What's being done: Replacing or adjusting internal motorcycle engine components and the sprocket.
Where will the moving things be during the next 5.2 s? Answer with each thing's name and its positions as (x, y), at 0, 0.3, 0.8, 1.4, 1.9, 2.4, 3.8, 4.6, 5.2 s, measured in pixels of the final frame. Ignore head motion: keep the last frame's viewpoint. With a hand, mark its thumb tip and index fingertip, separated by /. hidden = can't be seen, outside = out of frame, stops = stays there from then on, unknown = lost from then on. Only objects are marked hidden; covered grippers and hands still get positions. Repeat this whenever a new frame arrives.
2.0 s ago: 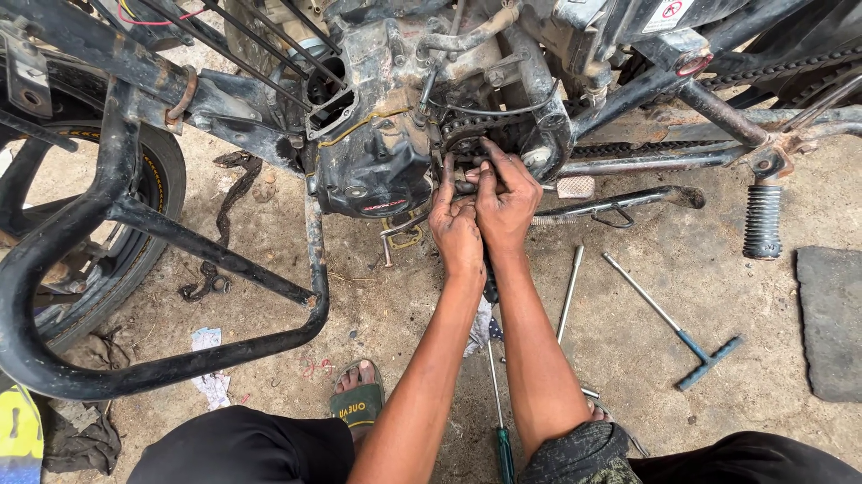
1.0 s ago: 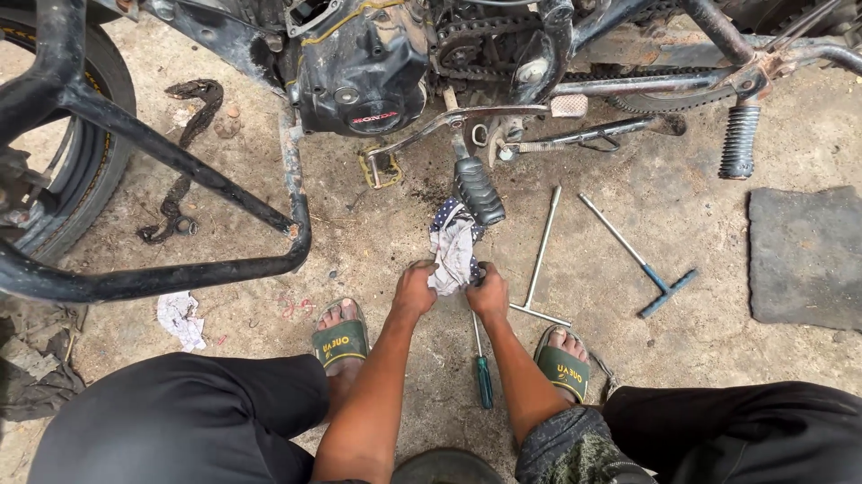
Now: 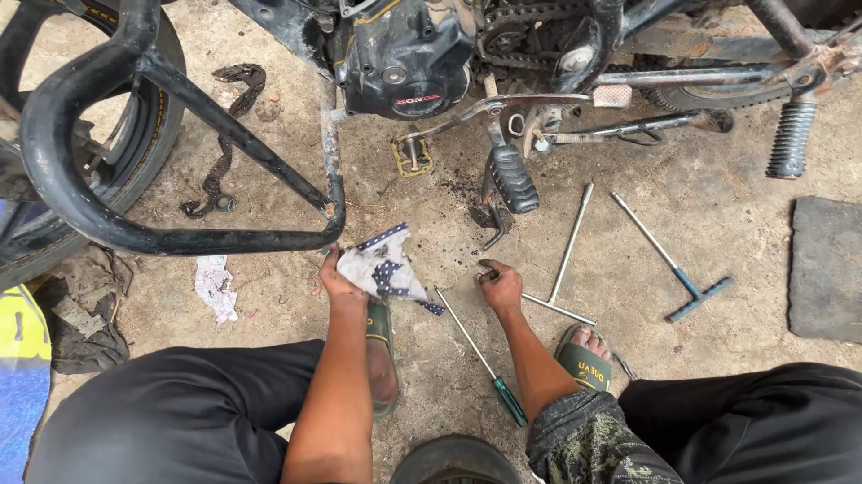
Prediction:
white rag with blue polka-dot patch: (384, 269) (387, 259) (419, 258) (444, 257) (454, 252) (468, 261) (468, 263) (473, 279) (470, 278)
small dark metal sprocket retainer plate: (486, 276) (484, 261) (490, 256) (501, 262) (479, 245) hidden hidden hidden hidden
left hand: (334, 246)/(353, 235) (346, 270)/(362, 257) (396, 251)/(408, 236) (426, 274)/(434, 260) (459, 255)/(462, 245) (470, 251)/(471, 241) (464, 242)/(466, 236) (470, 263)/(476, 248) (471, 261)/(476, 252)
right hand: (482, 277)/(480, 264) (485, 266)/(476, 254) (491, 267)/(484, 259) (498, 267)/(501, 260) (472, 244)/(472, 235) (479, 248)/(475, 252) (481, 246)/(486, 249) (483, 252)/(489, 259) (483, 257)/(490, 262)

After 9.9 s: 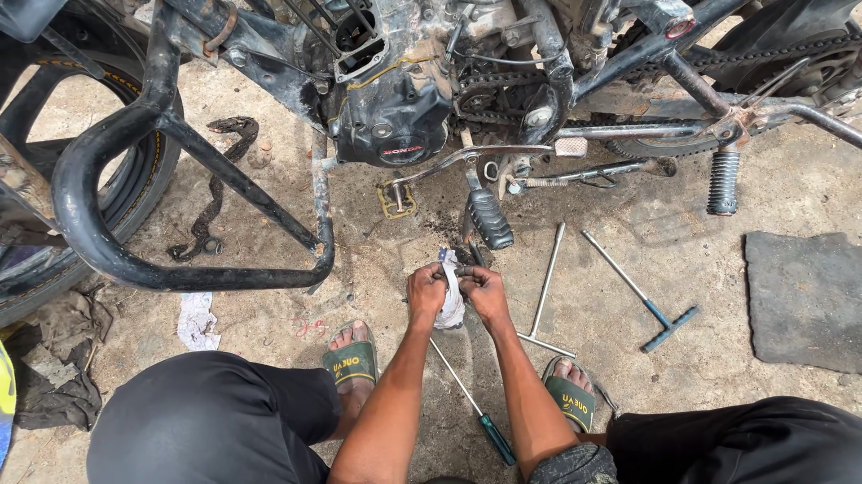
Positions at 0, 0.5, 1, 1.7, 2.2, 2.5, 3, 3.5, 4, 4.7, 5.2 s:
white rag with blue polka-dot patch: (450, 290) (460, 292) (456, 287) (459, 287) (404, 257) (394, 273) (415, 283) (434, 287) (459, 296) (457, 286) (454, 287)
small dark metal sprocket retainer plate: hidden hidden (454, 269) (461, 269) (465, 269) (433, 298) (448, 280) (465, 259) (466, 265) (464, 268) (459, 268)
left hand: (448, 277)/(448, 272) (460, 285)/(460, 264) (457, 278)/(457, 272) (457, 261)/(462, 262) (375, 242)/(372, 238) (366, 263)/(365, 252) (384, 262)/(402, 258) (413, 269)/(410, 262) (443, 268)/(457, 259) (462, 277)/(458, 253) (456, 273)/(453, 252)
right hand: (459, 283)/(456, 275) (466, 272)/(465, 268) (468, 270)/(469, 274) (467, 265)/(466, 261) (457, 270)/(459, 262) (430, 303)/(426, 296) (425, 300)/(430, 291) (458, 263)/(461, 259) (467, 273)/(468, 265) (467, 266)/(461, 275) (460, 274)/(459, 269)

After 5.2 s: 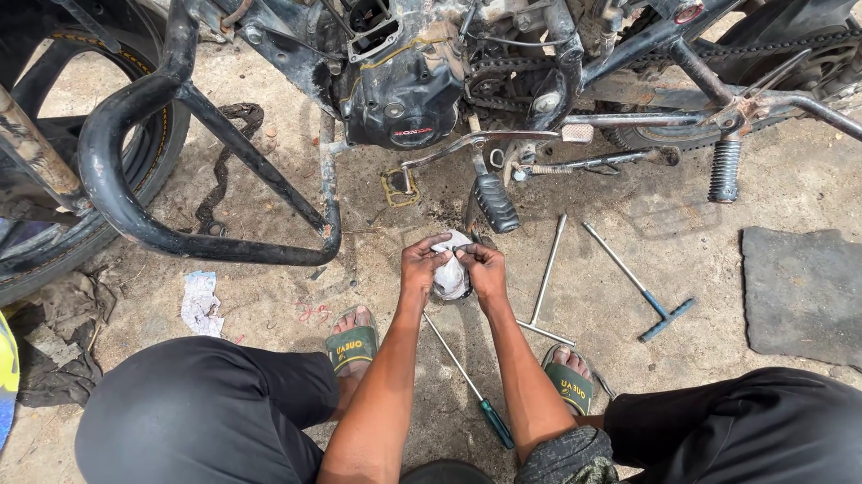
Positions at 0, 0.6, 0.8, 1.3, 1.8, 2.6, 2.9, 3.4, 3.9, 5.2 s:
white rag with blue polka-dot patch: (450, 268) (451, 269) (449, 265) (450, 261) (443, 266) (436, 287) stops
small dark metal sprocket retainer plate: (455, 250) (455, 253) (454, 249) (451, 250) (458, 265) (455, 289) (448, 291) hidden hidden (453, 276)
left hand: (452, 255)/(449, 235) (449, 259)/(447, 239) (443, 251)/(441, 231) (437, 262)/(440, 236) (443, 265)/(442, 244) (423, 286)/(425, 290) (437, 290)/(441, 281) (436, 290)/(443, 278) (422, 276)/(430, 272) (427, 280)/(435, 267)
right hand: (455, 255)/(455, 251) (459, 254)/(453, 255) (457, 256)/(451, 259) (462, 253)/(462, 249) (452, 267)/(455, 258) (456, 286)/(455, 282) (445, 287)/(445, 291) (448, 281)/(452, 267) (447, 277)/(444, 283) (440, 279)/(445, 274)

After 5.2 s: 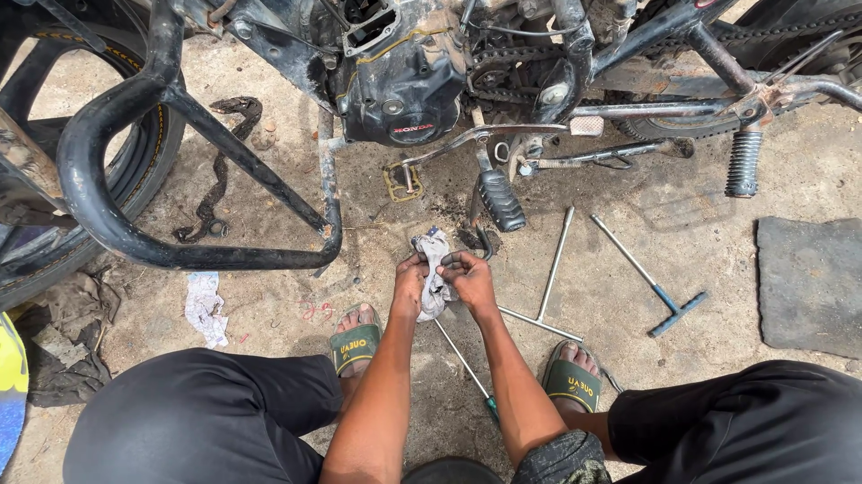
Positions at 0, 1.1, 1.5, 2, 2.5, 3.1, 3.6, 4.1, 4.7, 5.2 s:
white rag with blue polka-dot patch: (432, 273) (442, 286) stops
left hand: (425, 271)/(433, 257) (440, 264)/(446, 254) (445, 268)/(448, 256) (442, 265)/(442, 259) (442, 263)/(440, 255) (451, 267)/(452, 254) (436, 262)/(439, 257) stops
right hand: (437, 270)/(441, 265) (454, 264)/(455, 260) (457, 260)/(457, 260) (448, 267)/(451, 259) (454, 263)/(456, 255) (462, 255)/(459, 259) (453, 263)/(450, 253) (452, 261)/(450, 252) (449, 257)/(455, 254) (448, 262)/(451, 261)

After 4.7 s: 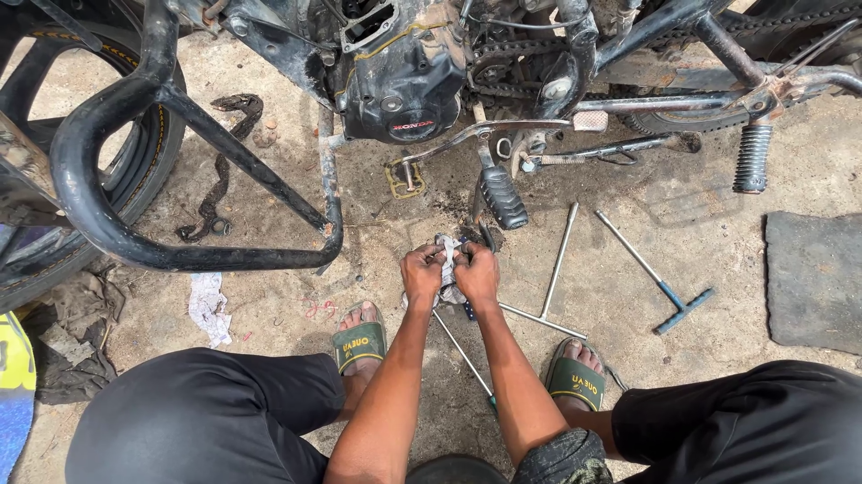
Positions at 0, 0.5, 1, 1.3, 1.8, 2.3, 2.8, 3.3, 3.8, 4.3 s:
right hand: (454, 254)/(460, 250) (453, 258)/(456, 257) (461, 251)/(460, 260) (460, 257)/(461, 263) (461, 255)/(462, 266) (459, 255)/(463, 266) (456, 255)/(457, 269) (458, 252)/(457, 269) (474, 242)/(464, 254) (460, 250)/(460, 248)

